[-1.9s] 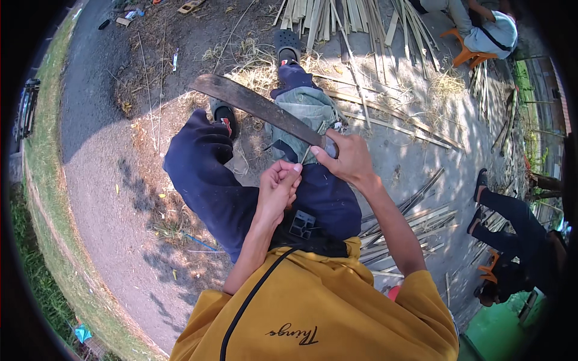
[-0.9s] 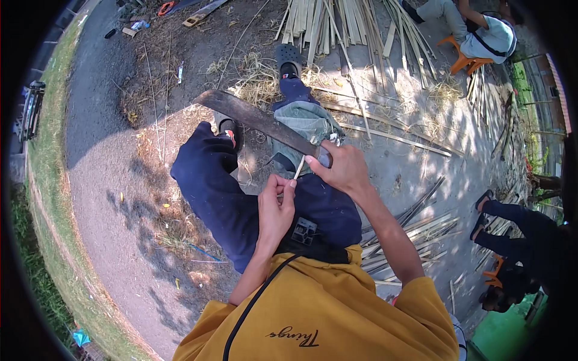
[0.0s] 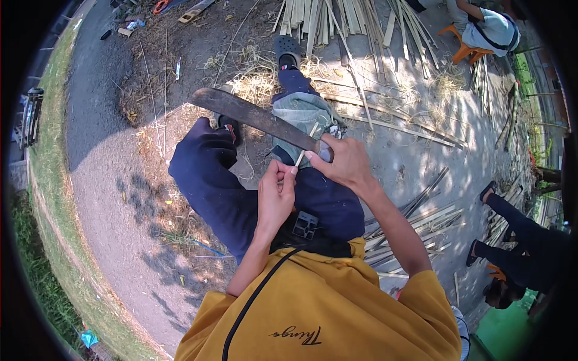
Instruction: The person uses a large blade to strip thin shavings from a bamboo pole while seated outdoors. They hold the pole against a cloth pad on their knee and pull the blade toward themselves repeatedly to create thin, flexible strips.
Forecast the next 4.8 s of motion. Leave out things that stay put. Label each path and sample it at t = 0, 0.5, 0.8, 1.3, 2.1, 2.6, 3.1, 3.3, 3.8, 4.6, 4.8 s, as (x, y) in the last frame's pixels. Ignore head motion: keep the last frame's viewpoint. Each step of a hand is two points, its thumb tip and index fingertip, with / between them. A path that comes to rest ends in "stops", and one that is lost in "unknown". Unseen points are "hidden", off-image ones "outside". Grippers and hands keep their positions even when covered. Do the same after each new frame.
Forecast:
machete: (266, 122) (267, 114) (271, 114) (266, 120) (280, 108) (291, 99) (263, 128) (266, 127) (261, 121) (364, 106) (367, 129)
thin bamboo strip: (298, 162) (295, 172) (294, 172) (297, 168) (295, 180) (295, 164) (299, 157) (300, 158) (290, 172) (274, 173) (278, 167)
left hand: (292, 166)/(288, 173) (288, 180)/(284, 186) (287, 177)/(282, 183) (291, 171)/(287, 177) (289, 186)/(289, 193) (292, 169)/(286, 172) (298, 159)/(294, 165) (298, 161)/(294, 167) (285, 181)/(280, 189) (267, 183)/(267, 182) (272, 176)/(273, 177)
right hand: (307, 152)/(322, 145) (309, 150)/(325, 144) (310, 148)/(328, 146) (313, 152)/(326, 142) (316, 141)/(331, 139) (321, 147)/(331, 147) (307, 155)/(325, 148) (306, 155)/(324, 149) (305, 148)/(322, 143) (364, 138)/(355, 149) (364, 149)/(360, 162)

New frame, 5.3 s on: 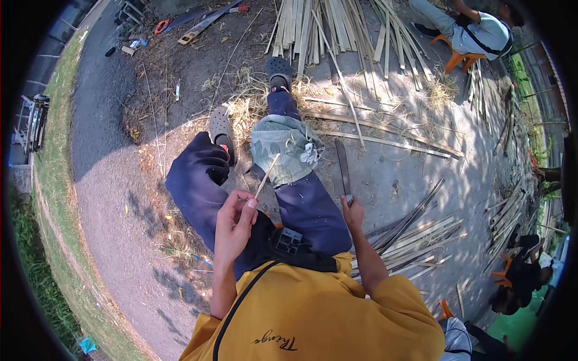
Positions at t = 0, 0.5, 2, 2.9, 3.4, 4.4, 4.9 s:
machete: (345, 173) (338, 160) (321, 165) stops
thin bamboo strip: (260, 188) (262, 193) (203, 243) (192, 232) (189, 227) (204, 215) (218, 188)
left hand: (253, 197)/(255, 199) (258, 201)/(257, 202) (274, 221)/(270, 216) (270, 214)/(266, 210) (275, 220)/(273, 217) (280, 235)/(281, 232) (294, 252)/(297, 249)
right hand: (343, 194)/(351, 199) (333, 186)/(341, 182) (311, 190)/(311, 201) (291, 207)/(293, 201) (299, 216)/(301, 210) (304, 211)/(307, 206) (361, 150)/(362, 120)

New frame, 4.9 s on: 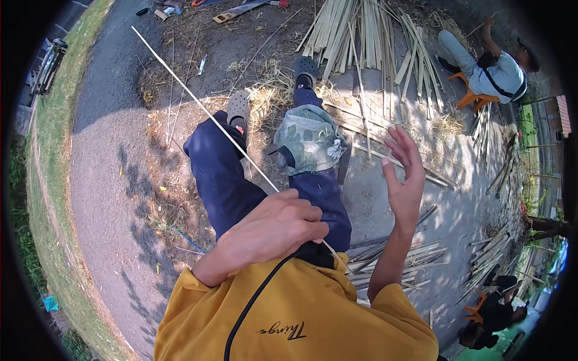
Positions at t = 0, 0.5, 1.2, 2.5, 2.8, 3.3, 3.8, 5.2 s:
thin bamboo strip: (248, 159) (248, 120) (292, 71) (243, 76) (281, 68) (386, 171) (372, 164) (357, 150)
left hand: (311, 236)/(315, 233) (310, 201)/(320, 197) (256, 109)/(231, 72) (271, 93)/(284, 74) (291, 128)/(302, 110) (280, 192)/(295, 180) (267, 202)/(271, 186) (269, 188)/(268, 185)
right hand: (387, 155)/(392, 129) (331, 204)/(319, 210) (338, 166)/(323, 164) (307, 176)/(290, 185) (328, 170)/(305, 153) (401, 149)/(385, 127) (359, 159)/(356, 144) (313, 173)/(316, 142)

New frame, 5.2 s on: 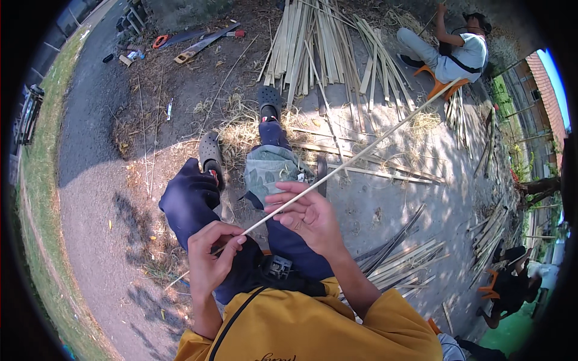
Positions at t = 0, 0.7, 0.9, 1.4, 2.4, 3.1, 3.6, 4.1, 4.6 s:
machete: (322, 180) (322, 180) (322, 180) (322, 180) (322, 180) (322, 180) (326, 194) (325, 192) (354, 186)
thin bamboo strip: (321, 181) (321, 178) (309, 195) (306, 204) (279, 210) (285, 204) (273, 194) (275, 190) (279, 189)
left hand: (241, 235)/(240, 232) (240, 236)/(235, 236) (232, 239)/(225, 239) (224, 249)/(223, 248) (229, 243)/(226, 236) (224, 239)/(222, 236) (230, 233)/(229, 227) (249, 227)/(248, 214) (262, 218)/(260, 205)
right hand: (278, 217)/(277, 184) (310, 185)/(308, 167) (384, 157)/(366, 141) (397, 146)/(389, 132) (393, 138)/(390, 133) (375, 147)/(371, 142) (326, 216)/(336, 211) (317, 222)/(329, 216) (348, 212)/(345, 220)

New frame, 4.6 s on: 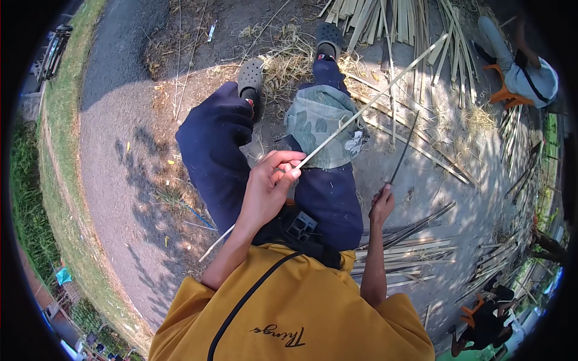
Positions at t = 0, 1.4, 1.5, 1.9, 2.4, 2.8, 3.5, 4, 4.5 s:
machete: (401, 159) (283, 138) (291, 129) (303, 121) (290, 121) (294, 114) (307, 103) (292, 111) (309, 100)
thin bamboo strip: (327, 141) (337, 138) (330, 146) (324, 156) (352, 135) (347, 126) (327, 149) (345, 130) (314, 164)
left hand: (299, 169)/(301, 153) (304, 177)/(300, 196) (294, 189)/(290, 208) (273, 204)/(273, 218) (314, 169)/(315, 186) (316, 157)/(316, 176) (288, 181)/(289, 188) (317, 153)/(322, 166) (277, 200)/(279, 213)
right hand: (385, 183)/(379, 190) (323, 188)/(345, 173) (324, 183)/(346, 168) (331, 177)/(351, 167) (326, 170)/(349, 162) (329, 154)/(353, 153) (336, 148)/(352, 152) (327, 154)/(345, 153) (336, 144)/(351, 152)

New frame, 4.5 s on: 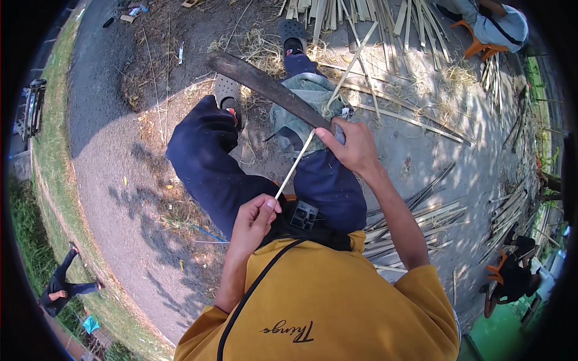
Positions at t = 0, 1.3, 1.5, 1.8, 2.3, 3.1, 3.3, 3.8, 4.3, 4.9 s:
machete: (280, 95) (265, 109) (265, 105) (278, 97) (276, 100) (264, 110) (273, 104) (266, 105) (269, 105) (277, 92)
thin bamboo strip: (301, 154) (296, 158) (298, 152) (307, 148) (307, 146) (322, 121) (322, 122) (323, 121) (325, 114) (297, 155)
left hand: (273, 197)/(279, 210) (267, 201)/(267, 204) (284, 179)/(285, 176) (292, 169)/(295, 170) (293, 167)/(294, 163) (303, 141)/(307, 142) (298, 163)/(300, 159) (299, 153)/(306, 158) (303, 149)/(305, 151) (246, 224)/(248, 225)
right hand: (316, 130)/(334, 135) (305, 141)/(327, 137) (306, 139)/(327, 136) (313, 136)/(332, 136) (312, 137)/(332, 139) (310, 144)/(329, 139) (311, 139)/(331, 139) (309, 143)/(330, 141) (309, 139)/(331, 142) (313, 131)/(333, 138)

